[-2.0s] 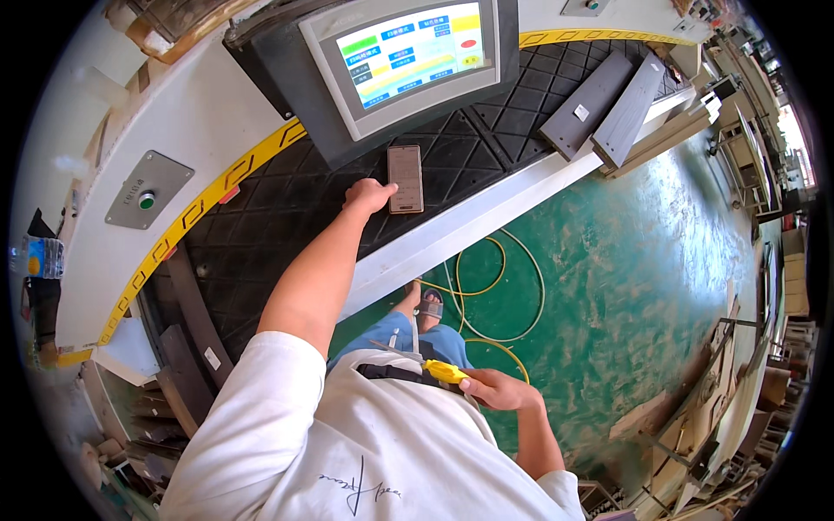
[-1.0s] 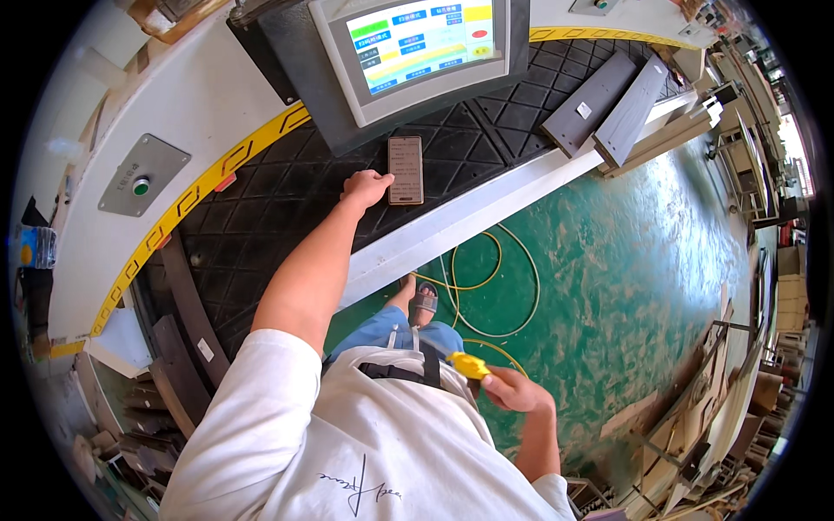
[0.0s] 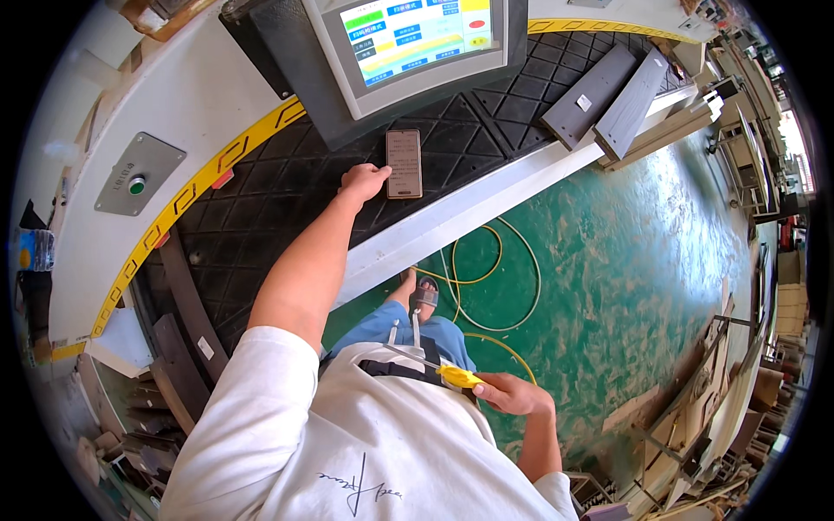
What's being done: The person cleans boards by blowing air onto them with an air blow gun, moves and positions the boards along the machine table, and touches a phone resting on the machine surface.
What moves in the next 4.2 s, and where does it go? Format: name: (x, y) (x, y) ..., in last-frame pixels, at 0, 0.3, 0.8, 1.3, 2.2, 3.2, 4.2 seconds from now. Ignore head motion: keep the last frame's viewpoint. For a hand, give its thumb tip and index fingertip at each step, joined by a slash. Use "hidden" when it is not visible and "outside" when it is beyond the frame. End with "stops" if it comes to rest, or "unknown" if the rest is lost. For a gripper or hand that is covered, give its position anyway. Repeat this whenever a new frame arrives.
yellow air blow gun: (459, 376) (456, 375) (456, 375) (456, 375) (467, 365) (367, 307) (293, 246)
long dark brown board with white label: (188, 307) (188, 307) (188, 307) (188, 307) (188, 307) (200, 337) (257, 311)
left hand: (390, 173)/(380, 176) (397, 189)/(384, 184) (394, 176)/(382, 179) (392, 177)/(382, 180) (389, 172)/(379, 179) (203, 294)/(181, 295) (297, 349)/(264, 338)
right hand: (473, 385)/(466, 390) (470, 384)/(465, 391) (471, 384)/(465, 391) (471, 383)/(466, 389) (474, 376)/(468, 386) (382, 320)/(383, 323) (301, 260)/(320, 252)

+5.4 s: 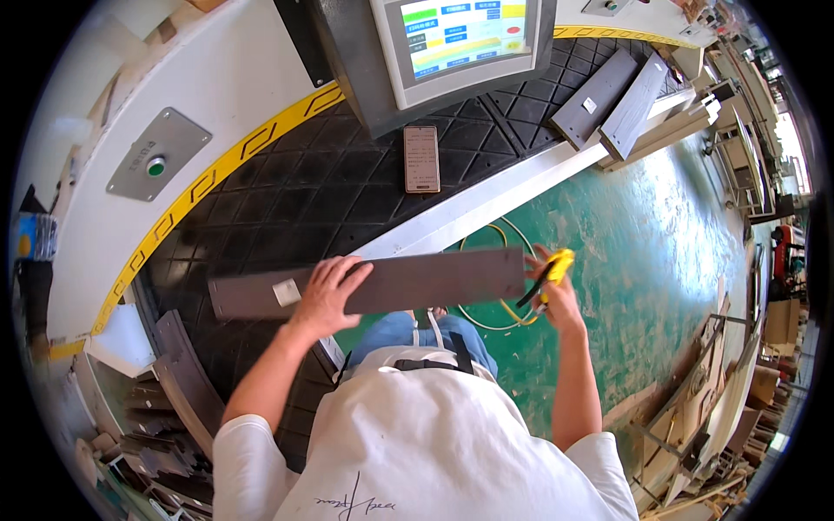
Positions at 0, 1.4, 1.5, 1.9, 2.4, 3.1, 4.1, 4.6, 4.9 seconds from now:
yellow air blow gun: (556, 268) (453, 256) (414, 246) (315, 277) (251, 270) (224, 258) (488, 301) (466, 322) (483, 306)
long dark brown board with white label: (371, 285) (209, 320) (206, 318) (199, 317) (197, 316) (202, 322) (189, 309) stops
left hand: (356, 313)/(369, 266) (240, 324)/(210, 330) (239, 323)/(208, 330) (230, 325)/(203, 328) (231, 321)/(204, 326) (230, 323)/(204, 326) (403, 160)/(388, 153) (418, 156)/(408, 162) (417, 161)/(410, 165)
right hand: (536, 274)/(534, 253) (449, 311)/(448, 295) (427, 309)/(416, 293) (356, 331)/(323, 301) (292, 348)/(265, 297) (262, 328)/(252, 294) (490, 336)/(481, 313) (479, 355)/(473, 331) (481, 346)/(481, 333)

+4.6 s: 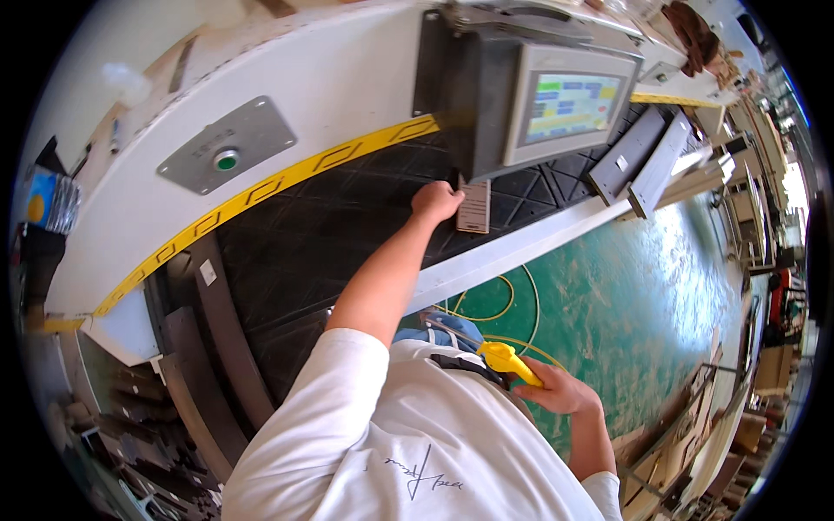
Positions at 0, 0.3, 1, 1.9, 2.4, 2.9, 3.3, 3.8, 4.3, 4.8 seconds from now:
yellow air blow gun: (503, 359) (520, 346) (534, 359) (499, 381) stops
left hand: (462, 195)/(450, 199) (460, 200)/(452, 202) (462, 206)/(450, 204) (466, 220)/(451, 210) (466, 211)/(453, 208) (468, 220)/(453, 210) stops
right hand: (513, 390)/(508, 368) (516, 382)/(514, 370) (557, 362)/(526, 379) (517, 385)/(504, 396) (516, 384)/(504, 393) (515, 383)/(500, 386) stops

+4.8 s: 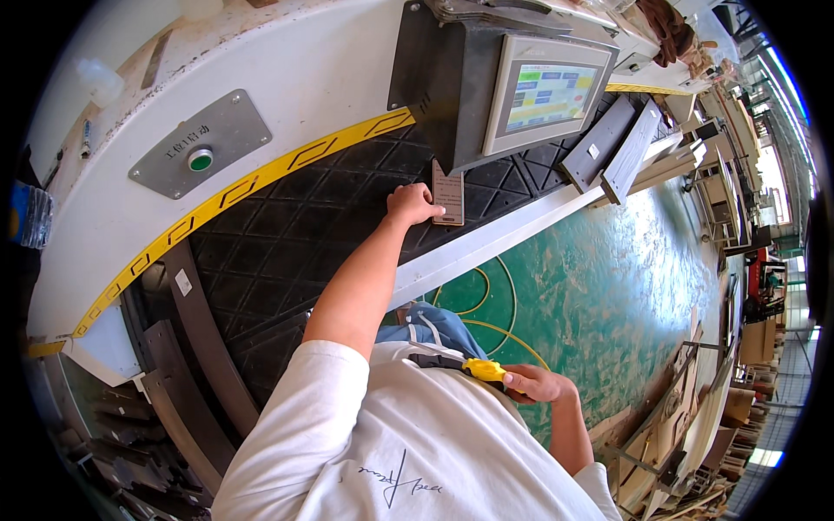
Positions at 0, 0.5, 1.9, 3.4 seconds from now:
yellow air blow gun: (486, 370) (486, 371) (441, 286) (408, 310)
long dark brown board with white label: (198, 328) (198, 328) (207, 337) (319, 343)
right hand: (503, 374)/(486, 378) (502, 374)/(487, 377) (463, 290)/(440, 317) (428, 326)/(417, 311)

